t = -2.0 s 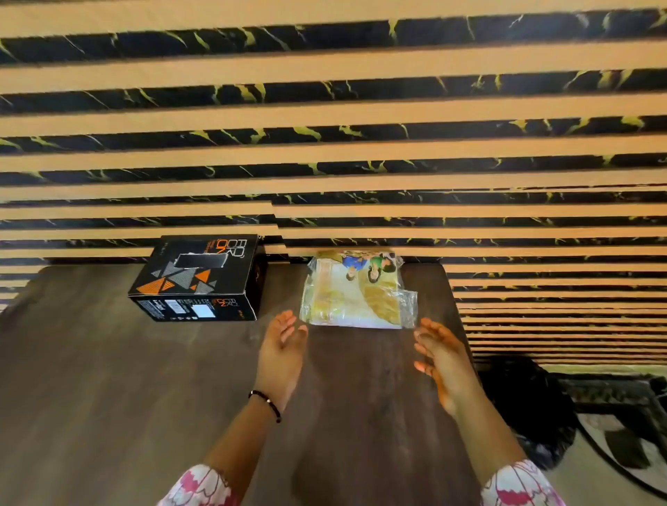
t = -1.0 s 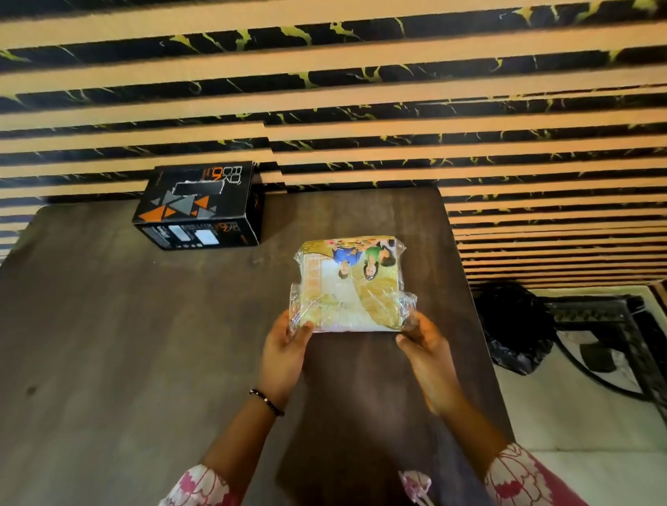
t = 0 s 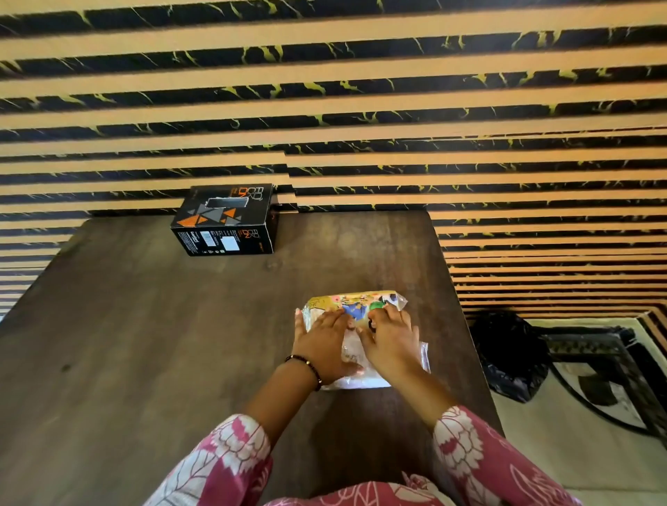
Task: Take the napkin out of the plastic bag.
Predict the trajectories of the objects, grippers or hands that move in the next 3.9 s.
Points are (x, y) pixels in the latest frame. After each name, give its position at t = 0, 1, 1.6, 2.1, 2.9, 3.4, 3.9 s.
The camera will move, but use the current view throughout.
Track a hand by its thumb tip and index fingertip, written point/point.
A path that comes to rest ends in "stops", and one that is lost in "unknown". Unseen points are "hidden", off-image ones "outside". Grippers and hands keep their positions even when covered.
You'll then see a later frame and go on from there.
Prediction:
clear and gold printed plastic bag: (356, 336) (359, 348) (365, 367) (366, 370) (363, 365) (359, 365) (345, 369)
stack of white napkins with orange border: (356, 344) (356, 354) (354, 357) (350, 366) (344, 367) (340, 368) (345, 378)
left hand: (363, 362)/(349, 310) (360, 314)/(354, 329) (352, 353)/(330, 326) (339, 365)/(319, 332) (339, 378)/(324, 328) (338, 377)/(323, 329) (281, 355)/(275, 367)
right hand: (361, 324)/(372, 314) (378, 353)/(373, 349) (383, 405)/(371, 381) (393, 381)/(382, 383) (385, 370)/(384, 364) (359, 361)/(369, 354) (377, 371)/(380, 366)

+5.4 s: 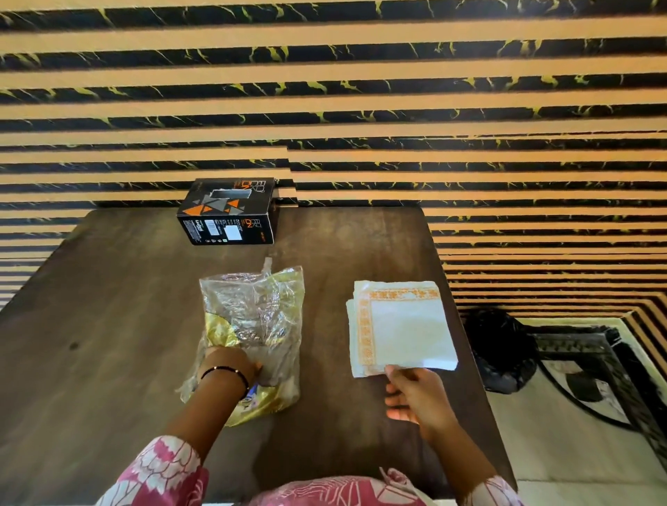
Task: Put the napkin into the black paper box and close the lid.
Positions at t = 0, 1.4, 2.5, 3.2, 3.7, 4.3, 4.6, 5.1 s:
clear and gold printed plastic bag: (250, 336) (104, 340) (69, 348) stops
black paper box with orange triangles: (228, 211) (228, 211) (228, 211) (217, 216) (191, 286) (181, 307) (187, 307) (185, 324)
left hand: (258, 353)/(234, 356) (26, 376)/(42, 350) (168, 237)/(155, 222) (189, 239)/(174, 216) (139, 321)/(134, 295) (105, 308)/(117, 298) (206, 290)/(205, 256) (217, 323)/(220, 280)
right hand: (385, 369)/(387, 370) (39, 377)/(84, 336) (237, 235)/(258, 229) (245, 224)/(258, 223) (241, 318)/(232, 303) (248, 327)/(243, 318) (243, 330)/(230, 322) (248, 292)/(253, 276)

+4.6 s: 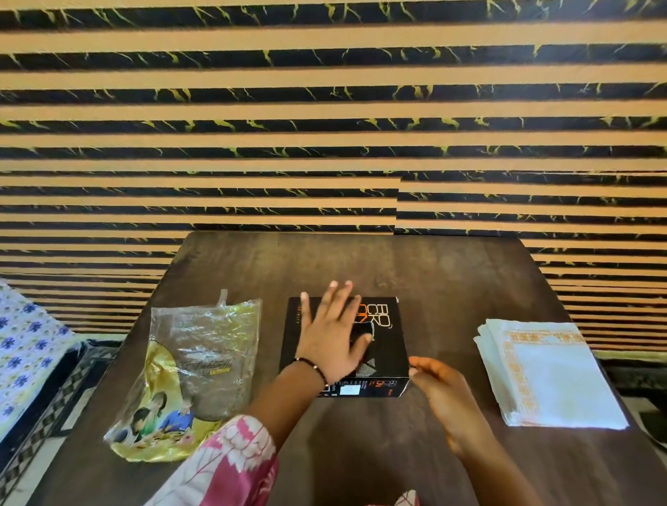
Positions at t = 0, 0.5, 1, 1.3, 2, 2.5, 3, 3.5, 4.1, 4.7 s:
black paper box with orange triangles: (345, 345) (347, 363) (347, 366) (347, 366) (344, 367) (344, 367) (347, 370) (346, 366) stops
left hand: (367, 329)/(357, 292) (386, 366)/(373, 317) (390, 363)/(374, 318) (388, 360)/(374, 317) (389, 368)/(374, 322) (390, 365)/(374, 320) (407, 392)/(379, 324) (421, 425)/(390, 335) (422, 419)/(389, 334) (423, 408)/(390, 331)
right hand: (411, 373)/(400, 365) (408, 332)/(404, 314) (408, 328)/(399, 315) (423, 318)/(426, 326) (434, 381)/(446, 349) (427, 397)/(414, 387) (415, 430)/(398, 435) (421, 394)/(411, 394) (402, 341)/(396, 323) (422, 350)/(420, 324)

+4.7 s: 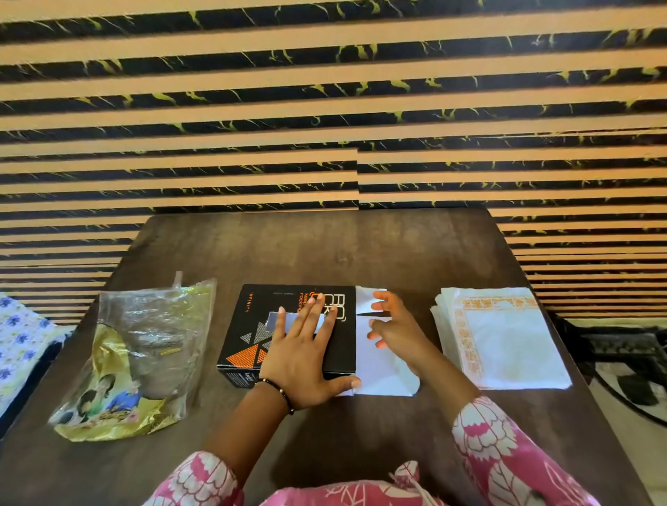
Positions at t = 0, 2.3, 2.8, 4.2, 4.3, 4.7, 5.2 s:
stack of white napkins with orange border: (501, 337) (389, 319) (414, 326) (425, 366) (425, 365) (409, 351) (399, 350)
black paper box with orange triangles: (291, 336) (275, 336) (275, 336) (291, 340) stops
left hand: (361, 376)/(333, 303) (332, 261)/(362, 273) (374, 312)/(383, 293) (344, 355)/(322, 297) (344, 361)/(325, 301) (356, 352)/(327, 313) (365, 366)/(332, 304)
right hand: (368, 320)/(369, 294) (436, 313)/(404, 312) (469, 325)/(433, 290) (440, 353)/(442, 341) (436, 349)/(435, 336) (423, 350)/(418, 325) (421, 350)/(414, 332)

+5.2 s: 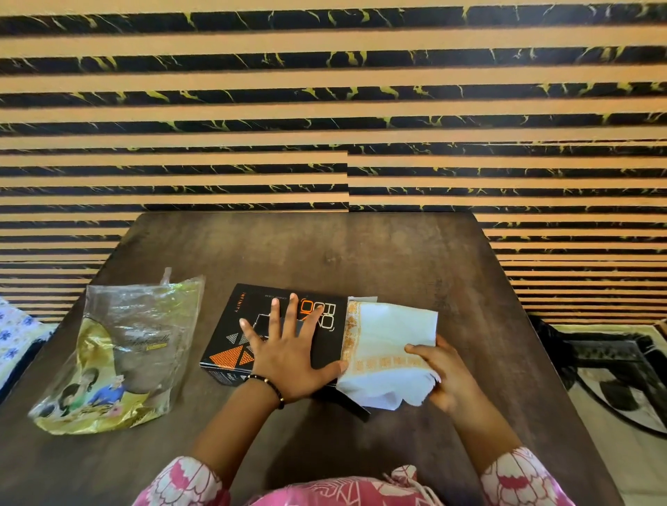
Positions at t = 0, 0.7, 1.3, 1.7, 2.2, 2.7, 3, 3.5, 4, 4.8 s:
stack of white napkins with orange border: (384, 349) (377, 357) (371, 356) (368, 356) (357, 354) hidden hidden hidden hidden hidden
left hand: (347, 361)/(318, 301) (347, 361)/(319, 301) (346, 360)/(319, 301) (345, 361)/(319, 303) (350, 363)/(320, 305) (349, 361)/(320, 303) (345, 356)/(320, 302) (367, 395)/(366, 310) (359, 367)/(363, 322) (351, 347)/(344, 299)
right hand: (403, 348)/(397, 330) (387, 348)/(392, 329) (397, 358)/(399, 342) (394, 375)/(395, 353) (371, 370)/(361, 358) (349, 378)/(330, 355) (380, 327)/(386, 301) (367, 359)/(356, 335) (391, 349)/(386, 329) (354, 355)/(367, 321)

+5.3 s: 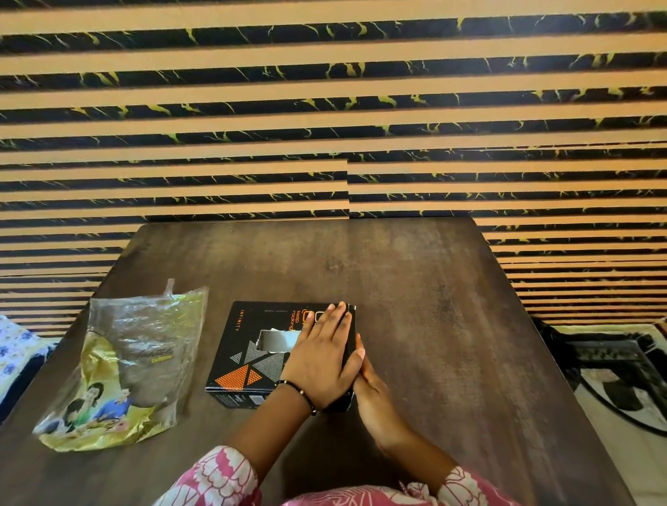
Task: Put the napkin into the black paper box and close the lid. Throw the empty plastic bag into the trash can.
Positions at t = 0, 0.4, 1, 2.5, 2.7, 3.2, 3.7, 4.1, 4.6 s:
clear and gold printed plastic bag: (130, 368) (130, 368) (130, 368) (130, 368) (130, 368) (153, 378) (262, 340) (275, 352) (291, 357)
black paper box with orange triangles: (282, 355) (280, 353) (287, 344) (307, 211) (303, 206) (300, 219) stops
left hand: (360, 347)/(349, 306) (363, 347)/(350, 305) (273, 344)/(266, 316) (305, 208)/(299, 194) (291, 213)/(286, 199) (201, 336)/(184, 320) (257, 381)/(261, 352) (210, 369)/(182, 330) (244, 396)/(215, 325)
right hand: (348, 372)/(350, 340) (348, 371)/(345, 342) (299, 356)/(316, 317) (320, 205)/(326, 194) (317, 225)/(321, 209) (234, 374)/(236, 354) (274, 366)/(277, 339) (281, 366)/(303, 326) (231, 408)/(252, 361)

